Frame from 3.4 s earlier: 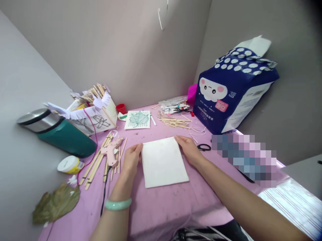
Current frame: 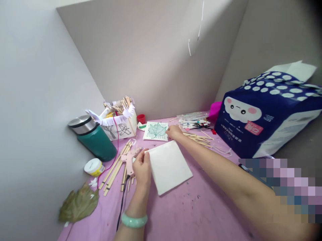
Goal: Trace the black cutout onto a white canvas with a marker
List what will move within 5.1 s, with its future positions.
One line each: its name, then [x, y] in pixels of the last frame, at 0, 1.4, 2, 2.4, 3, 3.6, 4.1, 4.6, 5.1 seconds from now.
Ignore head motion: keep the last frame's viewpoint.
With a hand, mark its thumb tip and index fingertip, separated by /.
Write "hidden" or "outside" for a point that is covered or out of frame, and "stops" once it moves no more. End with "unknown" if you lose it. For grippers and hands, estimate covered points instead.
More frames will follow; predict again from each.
blank white square canvas: hidden [179, 171] [174, 162] [177, 161] [178, 161] [177, 161] [177, 161] [178, 162] [177, 158]
white canvas with green leaf drawing: [156, 131] [176, 150] [175, 146] [177, 148] [178, 147] [178, 147] [176, 147] [178, 147] [177, 143]
right hand: [166, 132]/[168, 134] [200, 154]/[191, 156] [193, 154]/[191, 153] [193, 154]/[189, 151] [193, 155]/[189, 153] [195, 152]/[191, 147] [198, 146]/[192, 140] [198, 148]/[193, 140] [198, 149]/[196, 137]

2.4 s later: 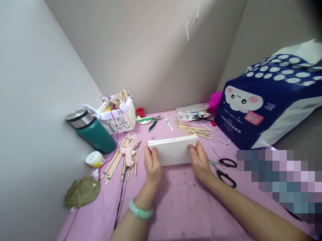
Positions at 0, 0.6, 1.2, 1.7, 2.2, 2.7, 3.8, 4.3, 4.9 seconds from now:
blank white square canvas: [173, 153] [174, 152] [173, 153] [173, 152] [173, 153] [174, 149] hidden [170, 134] [171, 135]
white canvas with green leaf drawing: [173, 139] [174, 138] [173, 138] [172, 138] [173, 138] [174, 134] [171, 142] [170, 147] [171, 148]
left hand: [154, 148]/[154, 144] [153, 147]/[153, 140] [153, 147]/[153, 139] [153, 146]/[153, 139] [152, 144]/[153, 137] [156, 147]/[159, 146] [157, 147]/[158, 150] [152, 145]/[151, 135] [152, 144]/[154, 143]
right hand: [189, 145]/[186, 142] [190, 146]/[186, 145] [192, 143]/[189, 138] [195, 137]/[189, 132] [194, 139]/[189, 131] [194, 140]/[193, 129] [186, 147]/[187, 151] [188, 143]/[187, 146] [189, 142]/[189, 147]

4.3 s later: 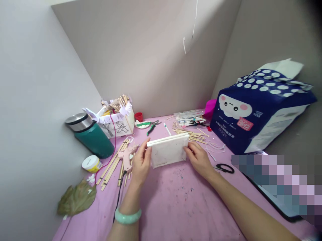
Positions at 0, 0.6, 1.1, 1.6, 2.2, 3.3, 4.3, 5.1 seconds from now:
blank white square canvas: [169, 139] [169, 139] [171, 150] [172, 162] hidden [169, 139] [169, 138] [166, 137]
left hand: [150, 149]/[149, 140] [150, 148]/[153, 147] [152, 153]/[154, 159] [154, 150]/[154, 159] [154, 151]/[155, 150] [148, 143]/[148, 138] [148, 142]/[151, 139] [150, 144]/[152, 140]
right hand: [186, 147]/[185, 151] [186, 147]/[186, 151] [184, 149]/[182, 150] [183, 148]/[186, 154] [185, 147]/[183, 147] [188, 142]/[184, 133] [187, 142]/[185, 133] [180, 136]/[177, 127]

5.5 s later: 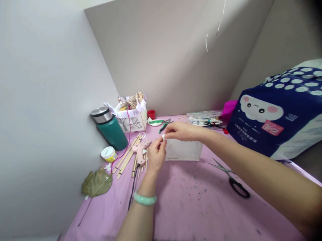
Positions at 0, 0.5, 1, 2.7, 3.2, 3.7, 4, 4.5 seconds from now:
left hand: [165, 141]/[167, 139] [166, 140]/[168, 141] [162, 139]/[165, 145] [165, 138]/[162, 131] [164, 136]/[164, 132] [166, 139]/[165, 135] [166, 140]/[167, 137] [166, 140]/[167, 136]
right hand: [166, 136]/[167, 138] [165, 137]/[167, 137] [166, 136]/[165, 137] [210, 121]/[203, 122] [201, 136]/[197, 138] [199, 136]/[198, 140] [199, 137]/[197, 138] [199, 141]/[199, 146]

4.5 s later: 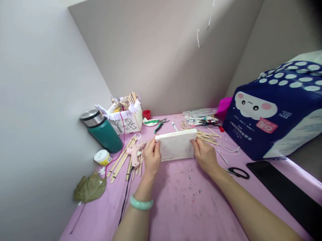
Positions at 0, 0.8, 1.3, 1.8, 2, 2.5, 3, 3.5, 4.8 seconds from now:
blank white square canvas: [176, 134] [175, 133] [175, 132] [175, 132] [176, 132] [176, 132] [175, 132] [176, 154] [167, 154]
white canvas with green leaf drawing: [177, 147] [175, 143] [175, 144] [175, 145] [176, 145] [175, 145] [174, 144] [175, 147] [155, 128]
left hand: [158, 142]/[160, 138] [160, 153]/[161, 153] [160, 153]/[162, 153] [158, 141]/[157, 136] [157, 136]/[159, 135] [158, 137]/[160, 138] [159, 145]/[161, 147] [157, 154]/[163, 148] [155, 143]/[154, 149]
right hand: [192, 142]/[193, 146] [190, 146]/[191, 148] [190, 146]/[191, 148] [190, 146]/[191, 149] [190, 146]/[191, 149] [191, 146]/[191, 148] [191, 146]/[189, 146] [191, 146]/[186, 143] [166, 133]/[166, 132]

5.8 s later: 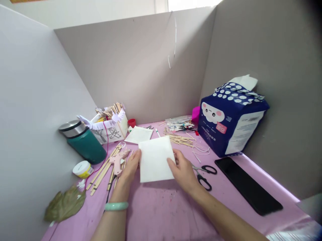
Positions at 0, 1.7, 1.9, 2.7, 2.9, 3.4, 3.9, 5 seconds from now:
blank white square canvas: [156, 159] [162, 173] stops
clear plastic marker case: [179, 120] [177, 116] [178, 113] [179, 113] [178, 110] [180, 112] stops
right hand: [170, 161]/[169, 155] [176, 114]/[176, 115] [178, 111]/[179, 112] [175, 115]/[177, 118] [174, 116]/[173, 113] [175, 120]/[176, 118] stops

